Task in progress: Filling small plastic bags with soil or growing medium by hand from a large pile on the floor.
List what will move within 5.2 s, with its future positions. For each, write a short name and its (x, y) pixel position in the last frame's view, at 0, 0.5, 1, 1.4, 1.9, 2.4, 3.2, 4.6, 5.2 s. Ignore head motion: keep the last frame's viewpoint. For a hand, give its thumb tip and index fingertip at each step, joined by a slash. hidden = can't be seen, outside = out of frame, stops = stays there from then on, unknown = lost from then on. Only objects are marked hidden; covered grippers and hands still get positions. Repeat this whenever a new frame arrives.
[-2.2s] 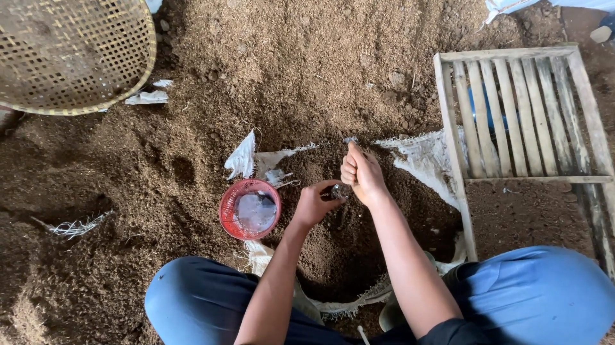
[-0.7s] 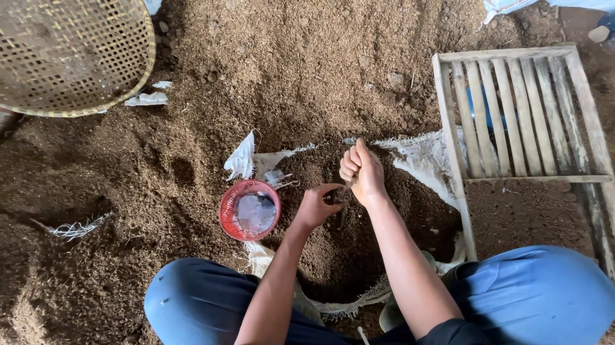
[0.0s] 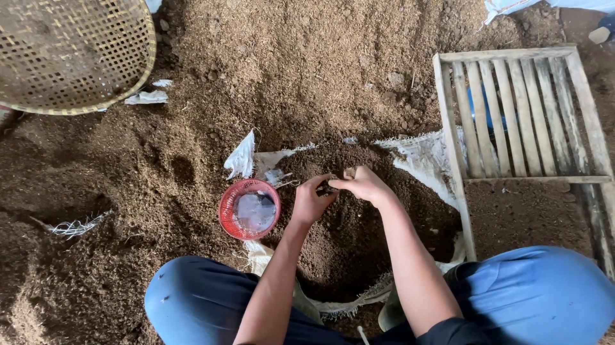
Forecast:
small soil-filled plastic bag: (329, 186) (334, 192) (338, 195) (339, 194) (328, 187) (333, 191) (336, 192) (329, 181) (327, 181)
left hand: (335, 191)/(329, 174) (345, 198)/(340, 181) (350, 204)/(344, 184) (349, 203)/(344, 183) (339, 192)/(334, 175) (343, 196)/(340, 180) (345, 201)/(339, 181) (335, 185)/(327, 170) (334, 183)/(327, 170)
right hand: (332, 184)/(358, 187) (359, 138)/(357, 159) (356, 139)/(356, 164) (357, 140)/(354, 161) (331, 183)/(359, 184) (352, 141)/(354, 164) (354, 143)/(357, 166) (325, 184)/(332, 174) (331, 171)/(328, 171)

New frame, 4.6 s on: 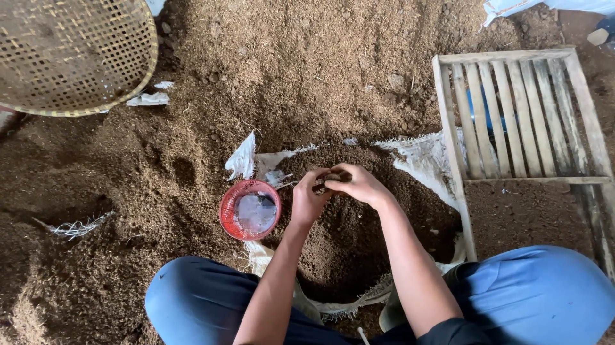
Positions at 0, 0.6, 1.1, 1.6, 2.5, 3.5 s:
small soil-filled plastic bag: (329, 182) (327, 182) (328, 180) (328, 180) (332, 180) (350, 145)
left hand: (334, 186)/(327, 171) (334, 184)/(327, 171) (332, 182)/(327, 170) (334, 183)/(325, 170) (332, 187)/(329, 172) (309, 173)/(317, 166)
right hand: (324, 185)/(332, 175) (331, 172)/(328, 172) (324, 180)/(327, 175) (324, 183)/(328, 172) (324, 190)/(326, 177) (339, 157)/(341, 138)

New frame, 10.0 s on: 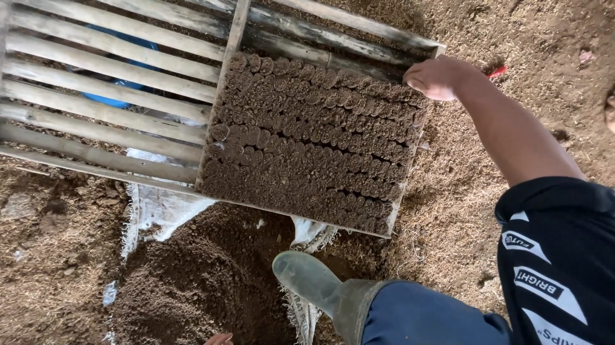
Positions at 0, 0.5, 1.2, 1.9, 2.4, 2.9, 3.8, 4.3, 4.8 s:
right hand: (417, 84)/(414, 84) (403, 84)/(405, 94) (47, 260)/(64, 260) outside outside outside outside outside outside

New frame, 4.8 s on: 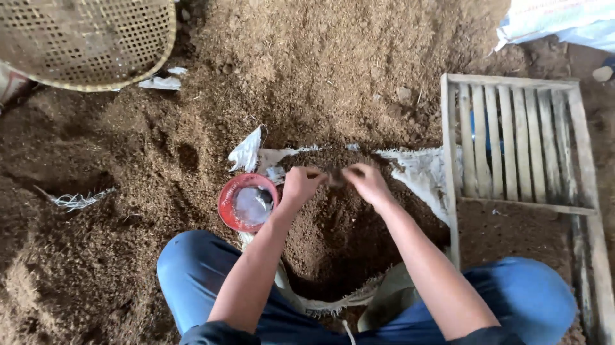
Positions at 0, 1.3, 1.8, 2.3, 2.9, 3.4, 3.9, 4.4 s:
left hand: (323, 178)/(325, 180) (335, 190)/(334, 187) (335, 185)/(335, 186) (338, 187)/(338, 189) (334, 187)/(330, 190) (330, 181)/(333, 183) (329, 179)/(334, 182) (328, 175)/(332, 175)
right hand: (341, 171)/(345, 171) (333, 193)/(334, 188) (341, 179)/(342, 176) (343, 180)/(344, 175) (343, 180)/(348, 175) (344, 178)/(349, 175) (336, 182)/(340, 174) (341, 180)/(343, 177)

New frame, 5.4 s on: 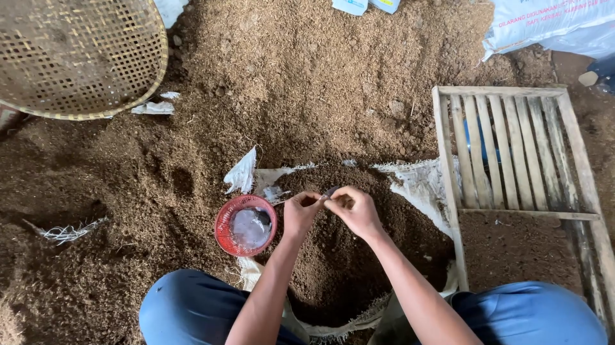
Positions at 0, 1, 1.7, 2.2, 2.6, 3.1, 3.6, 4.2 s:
left hand: (324, 203)/(321, 200) (320, 203)/(326, 200) (320, 199)/(320, 197) (330, 199)/(330, 189) (331, 201)/(332, 193) (330, 202)/(328, 195) (326, 202)/(332, 199) (325, 204)/(328, 201)
right hand: (326, 204)/(332, 200) (335, 199)/(337, 197) (325, 208)/(326, 206) (331, 197)/(330, 195) (336, 196)/(338, 194) (336, 197)/(336, 194) (336, 200)/(336, 195) (328, 205)/(328, 204)

